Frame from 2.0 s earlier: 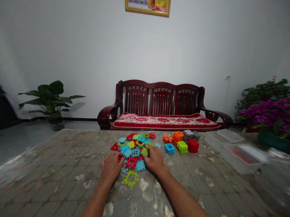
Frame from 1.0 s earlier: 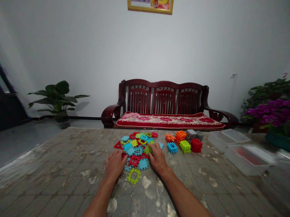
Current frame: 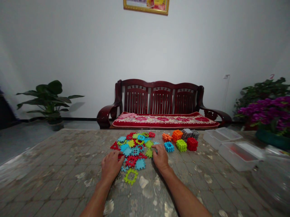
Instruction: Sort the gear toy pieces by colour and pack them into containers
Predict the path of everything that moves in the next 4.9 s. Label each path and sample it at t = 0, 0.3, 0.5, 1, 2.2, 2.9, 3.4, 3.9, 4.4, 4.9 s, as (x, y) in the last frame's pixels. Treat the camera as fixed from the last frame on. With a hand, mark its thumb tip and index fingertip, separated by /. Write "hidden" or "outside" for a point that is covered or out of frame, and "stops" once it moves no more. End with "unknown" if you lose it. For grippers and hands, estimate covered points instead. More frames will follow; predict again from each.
lime green gear piece: (149, 154) (149, 154) (147, 154) (148, 151) (173, 157) stops
right hand: (156, 152)/(151, 148) (154, 152)/(149, 151) (152, 153)/(148, 151) (150, 155)/(147, 148) (174, 160)/(172, 156) (172, 160)/(170, 160) (165, 163)/(162, 165) (164, 163)/(160, 163) (155, 163)/(152, 158) (156, 163)/(155, 157)

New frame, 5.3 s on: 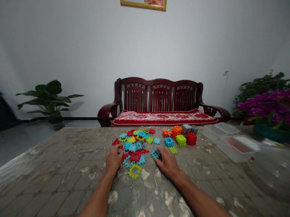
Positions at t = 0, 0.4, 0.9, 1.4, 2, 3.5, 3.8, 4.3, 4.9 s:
blue square lattice piece: (155, 154) (159, 150) (158, 150) (166, 146) (185, 151) stops
left hand: (122, 150)/(123, 146) (122, 150)/(123, 146) (122, 150)/(123, 147) (122, 150)/(124, 147) (122, 150)/(124, 148) (128, 138)/(130, 140) (131, 132)/(132, 130) (138, 136)/(138, 136) unknown
right hand: (157, 158)/(155, 150) (161, 154)/(160, 146) (160, 153)/(161, 152) (168, 150)/(168, 144) (187, 153)/(186, 148) (172, 153)/(169, 153) stops

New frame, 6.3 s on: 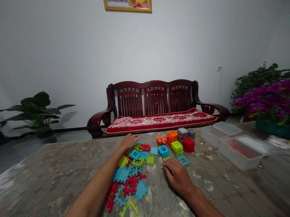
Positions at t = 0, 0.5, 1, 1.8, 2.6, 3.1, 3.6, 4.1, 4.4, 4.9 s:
light blue gear piece: (154, 151) (154, 151) (154, 151) (154, 151) (151, 155) (149, 169) (148, 169) (154, 167) (153, 176) (167, 159)
left hand: (139, 138)/(138, 139) (139, 145)/(137, 147) (156, 156)/(156, 151) (106, 167)/(107, 162) (108, 166)/(109, 161) stops
right hand: (166, 167)/(162, 168) (166, 167)/(162, 168) (167, 168)/(162, 169) (155, 159)/(153, 153) (153, 157)/(152, 149) (159, 163)/(154, 153) (150, 176)/(150, 172) (161, 170)/(151, 161) (159, 185)/(152, 165) (169, 166)/(168, 154)

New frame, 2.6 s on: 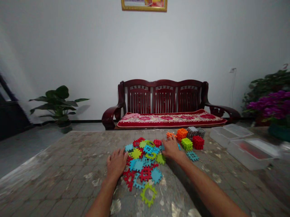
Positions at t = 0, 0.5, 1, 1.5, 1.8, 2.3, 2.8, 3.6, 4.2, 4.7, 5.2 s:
light blue gear piece: (161, 148) (161, 159) (160, 159) (166, 158) (166, 165) (178, 152) (191, 153) (193, 155) stops
light blue gear piece: (156, 175) (156, 175) (156, 175) (156, 175) (156, 175) (156, 175) (156, 175) (156, 175) (156, 173) (166, 165) (165, 165)
right hand: (164, 150)/(163, 143) (170, 155)/(166, 147) (162, 165)/(161, 162) (172, 161)/(163, 152) (170, 173)/(164, 156) (179, 159)/(178, 148) (192, 156)/(193, 148) (172, 168)/(169, 165) (158, 180)/(160, 179) (173, 163)/(170, 159) (169, 170)/(166, 158)

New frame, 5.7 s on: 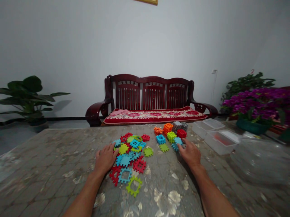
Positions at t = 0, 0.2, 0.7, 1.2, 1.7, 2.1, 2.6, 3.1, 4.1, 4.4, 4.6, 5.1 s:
red square lattice piece: (139, 166) (139, 166) (139, 166) (139, 166) (140, 165) (172, 137) (182, 130) stops
lime green square frame piece: (134, 186) (134, 186) (134, 186) (134, 186) (134, 186) (134, 186) (134, 186) (134, 186) (134, 186) (149, 174) (149, 171) (155, 153)
left hand: (116, 149)/(115, 144) (115, 149)/(115, 144) (116, 149)/(115, 144) (116, 150)/(115, 144) (116, 150)/(115, 144) (116, 149)/(115, 144) (115, 148)/(115, 144) (116, 148)/(115, 140) (139, 159)/(134, 147) (114, 149)/(110, 146) (116, 150)/(113, 146) (114, 148)/(114, 144)
right hand: (180, 144)/(182, 140) (179, 146)/(181, 141) (177, 149)/(179, 141) (159, 157)/(156, 151) (142, 171)/(140, 160) (171, 139)/(173, 134) (183, 133)/(186, 129) (159, 151)/(155, 147) (154, 159)/(151, 154) (151, 178)/(149, 169) (153, 173)/(150, 166) (159, 159)/(157, 150)

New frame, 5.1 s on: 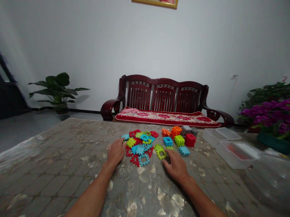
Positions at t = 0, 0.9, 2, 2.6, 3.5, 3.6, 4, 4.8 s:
lime green square frame piece: (162, 154) (180, 138) stops
lime green gear piece: (158, 148) (158, 148) (158, 148) (155, 147) (157, 156) (159, 155) (171, 148) (170, 149)
right hand: (165, 161)/(163, 152) (181, 140)/(184, 135) (171, 153)/(172, 150) (160, 150)/(160, 152) (162, 162)/(159, 151) (163, 159)/(162, 150) (174, 151)/(177, 146) (170, 152)/(173, 144)

